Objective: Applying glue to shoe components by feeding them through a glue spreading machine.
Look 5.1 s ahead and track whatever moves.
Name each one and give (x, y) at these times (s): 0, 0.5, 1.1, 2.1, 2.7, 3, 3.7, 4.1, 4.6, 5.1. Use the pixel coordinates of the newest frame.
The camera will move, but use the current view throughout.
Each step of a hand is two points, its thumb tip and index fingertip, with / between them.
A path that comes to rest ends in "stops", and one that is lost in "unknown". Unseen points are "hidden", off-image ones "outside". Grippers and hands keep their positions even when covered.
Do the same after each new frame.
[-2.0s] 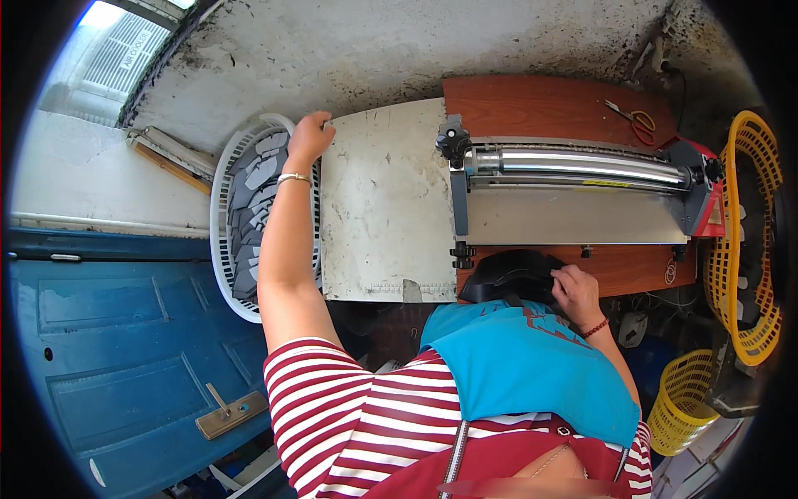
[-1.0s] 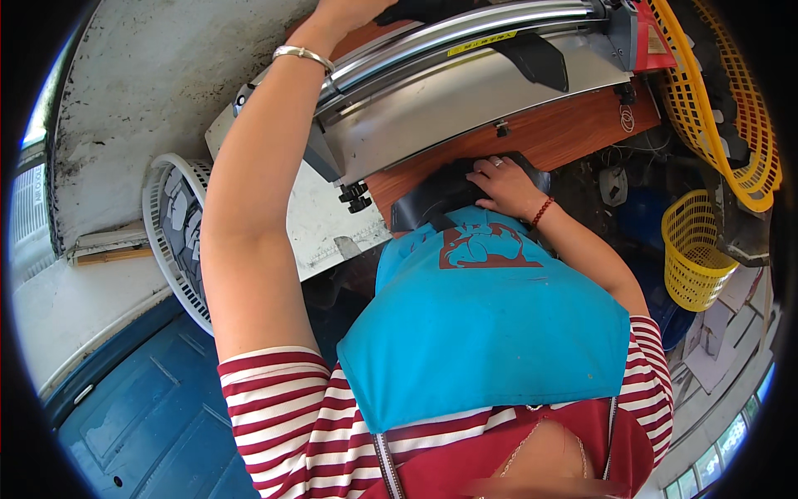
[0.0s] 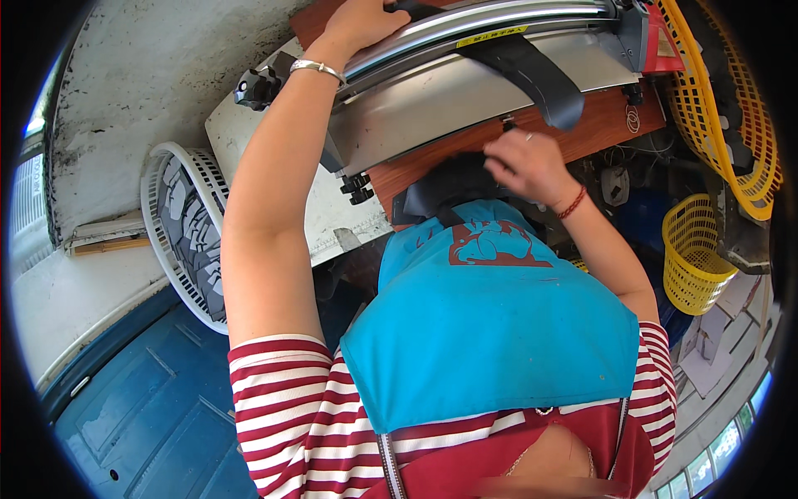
black curved shoe piece: (451, 178) (457, 168) (527, 55) hidden hidden hidden hidden hidden hidden hidden
black curved shoe piece: hidden hidden (458, 176) (526, 55) hidden hidden hidden hidden hidden hidden
black curved shoe piece: hidden hidden hidden (455, 171) (451, 167) (466, 73) hidden hidden hidden hidden
black curved shoe piece: hidden hidden hidden hidden hidden (462, 170) (442, 186) (482, 82) (536, 50) hidden
bunch of black and grey shoe pieces: hidden hidden hidden hidden outside outside (387, 2) outside outside outside
left hand: (402, 10)/(387, 7) outside (406, 8)/(392, 16) (391, 19)/(389, 24) outside (400, 23)/(400, 28) outside (408, 14)/(408, 16) outside outside
right hand: (492, 167)/(491, 151) (509, 180)/(502, 172) (492, 186)/(489, 173) (501, 138)/(492, 123) (495, 177)/(490, 171) (528, 108)/(525, 98) (475, 191)/(469, 184) (535, 115)/(531, 107) (498, 142)/(491, 134) (492, 164)/(486, 159)

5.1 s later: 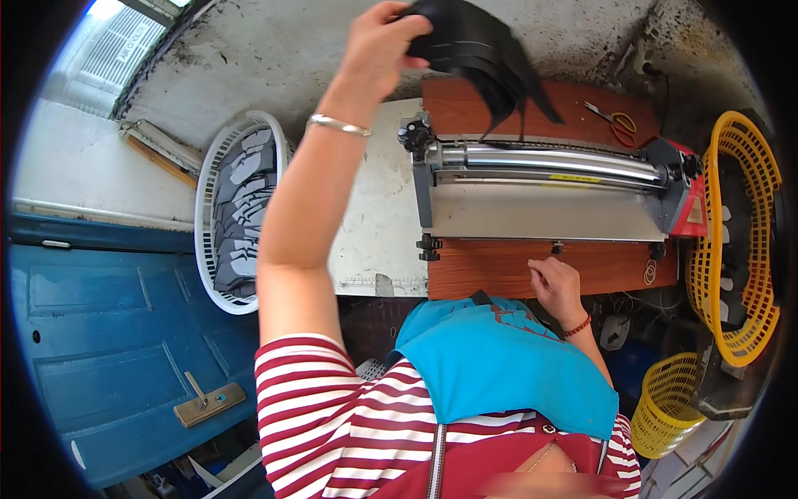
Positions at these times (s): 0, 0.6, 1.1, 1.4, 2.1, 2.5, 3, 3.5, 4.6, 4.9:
bunch of black and grey shoe pieces: (480, 50) (200, 145) hidden hidden hidden hidden hidden hidden hidden hidden
thick stack of black and grey shoe pieces: hidden hidden (734, 306) (734, 306) (722, 300) (721, 298) (723, 295) (720, 296) (741, 290) (759, 283)
left hand: (417, 23)/(415, 16) (236, 136)/(232, 131) (276, 106)/(279, 95) (390, 31)/(397, 16) (674, 218)/(681, 210) (666, 234)/(677, 228) (667, 243)/(678, 239) (665, 248)/(674, 245) (725, 297)/(730, 293) (742, 289)/(725, 262)
right hand: (533, 273)/(531, 267) (522, 276)/(521, 271) (654, 276)/(657, 270) (732, 279)/(736, 267) (695, 313)/(703, 282) (694, 324)/(699, 302) (705, 315)/(699, 296) (705, 325)/(705, 298) (733, 279)/(733, 255) (755, 266)/(754, 246)

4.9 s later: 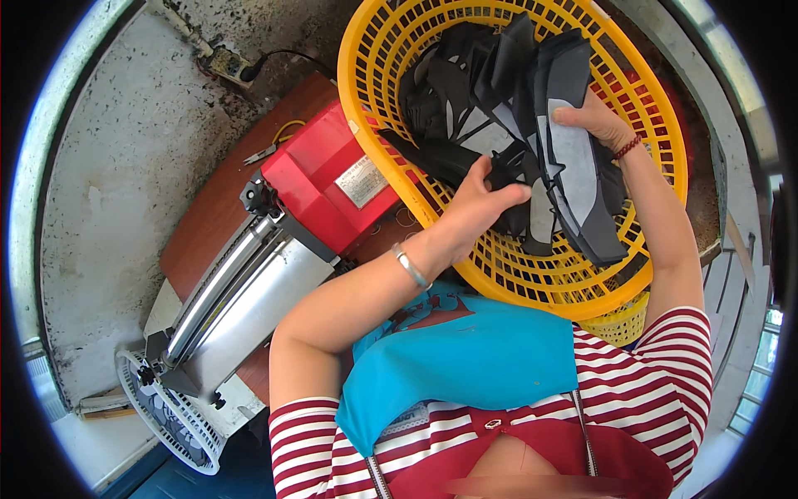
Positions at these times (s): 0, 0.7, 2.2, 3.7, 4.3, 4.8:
thick stack of black and grey shoe pieces: (564, 150) (533, 331) (289, 355) (211, 416) stops
black curved shoe piece: hidden hidden hidden hidden (233, 366) (251, 294)
left hand: (527, 191)/(489, 163) (540, 289)/(453, 82) (270, 370)/(259, 343) (174, 286)/(174, 277) (119, 310)/(118, 299) (176, 286)/(174, 284)
right hand: (551, 119)/(540, 84) (573, 213)/(590, 120) (295, 374)/(281, 363) (295, 382)/(281, 374) (269, 374)/(259, 376) (285, 379)/(277, 372)

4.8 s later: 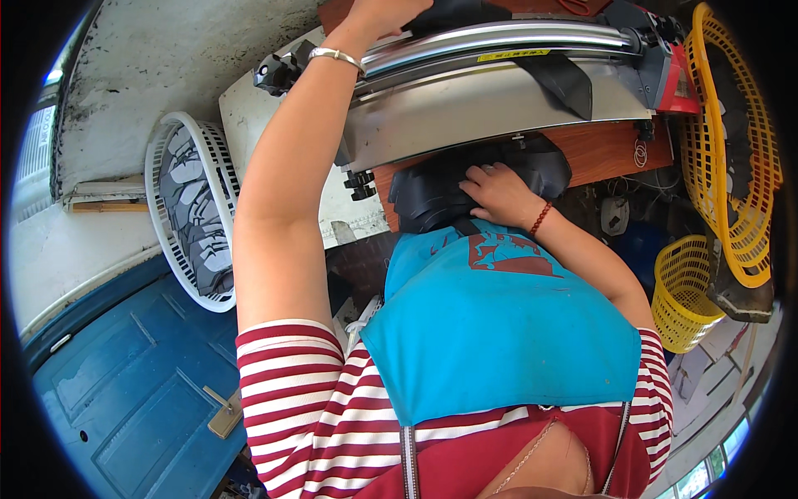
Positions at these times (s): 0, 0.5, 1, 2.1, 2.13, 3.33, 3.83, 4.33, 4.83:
black curved shoe piece: hidden (458, 181) (533, 83) hidden hidden hidden hidden hidden hidden
black curved shoe piece: hidden hidden hidden hidden hidden hidden (492, 169) (504, 102) (562, 75)
bunch of black and grey shoe pieces: hidden hidden hidden hidden hidden (438, 14) outside (446, 12) (455, 7)
left hand: (422, 4)/(409, 3) outside (425, 23)/(408, 32) (431, 7)/(424, 3) (431, 2)/outside outside outside (440, 25)/(436, 30) outside
right hand: (469, 202)/(467, 188) (528, 190)/(521, 183) (493, 189)/(492, 180) (472, 202)/(464, 183) (469, 203)/(461, 184) (504, 194)/(497, 181) (516, 193)/(512, 179) (557, 146)/(549, 130) (502, 186)/(497, 170)

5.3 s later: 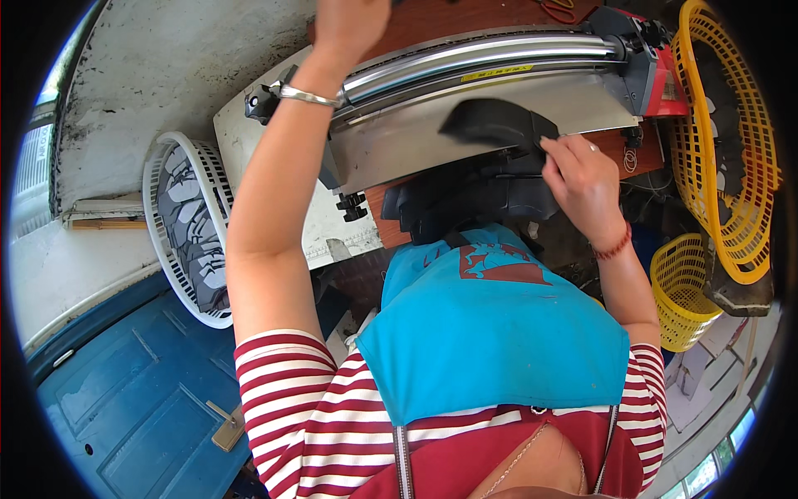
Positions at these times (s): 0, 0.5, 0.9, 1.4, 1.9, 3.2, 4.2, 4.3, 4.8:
black curved shoe piece: (499, 121) (555, 89) hidden hidden hidden hidden hidden hidden hidden
black curved shoe piece: hidden hidden (463, 188) (537, 93) hidden hidden hidden hidden hidden
bunch of black and grey shoe pieces: (440, 26) (437, 28) (425, 23) (434, 28) (437, 21) outside (182, 206) stops
black curved shoe piece: hidden hidden hidden hidden hidden hidden (456, 205) (463, 178) (546, 88)
left hand: outside (420, 12)/(409, 12) outside (423, 32)/(417, 30) outside outside (198, 140)/(193, 124) (209, 112)/(205, 92) (425, 32)/(423, 33)
right hand: (548, 161)/(540, 146) (492, 218)/(483, 199) (523, 211)/(515, 198) (504, 183)/(495, 165) (498, 217)/(492, 208) (499, 213)/(484, 197) (506, 219)/(491, 207) (524, 204)/(509, 188) (492, 189)/(481, 172)

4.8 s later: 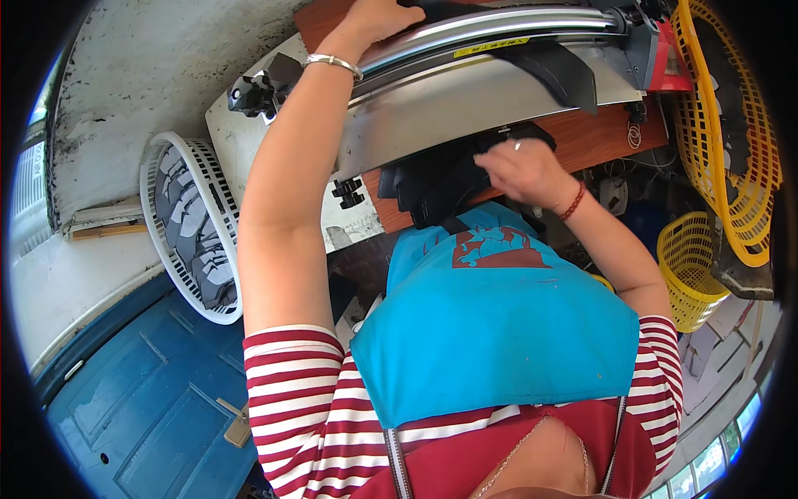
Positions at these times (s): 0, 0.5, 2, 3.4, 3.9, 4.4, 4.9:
black curved shoe piece: hidden hidden hidden (483, 133) (532, 61) outside outside
black curved shoe piece: hidden hidden hidden hidden hidden (433, 184) (485, 98)
left hand: (410, 12)/(408, 13) outside outside outside (394, 12)/(386, 5) outside (414, 22)/(401, 38)
right hand: (492, 170)/(479, 153) (500, 192)/(489, 183) (486, 192)/(477, 182) (538, 174)/(529, 158) (481, 178)/(465, 167) (515, 187)/(500, 172) (533, 133)/(526, 117)

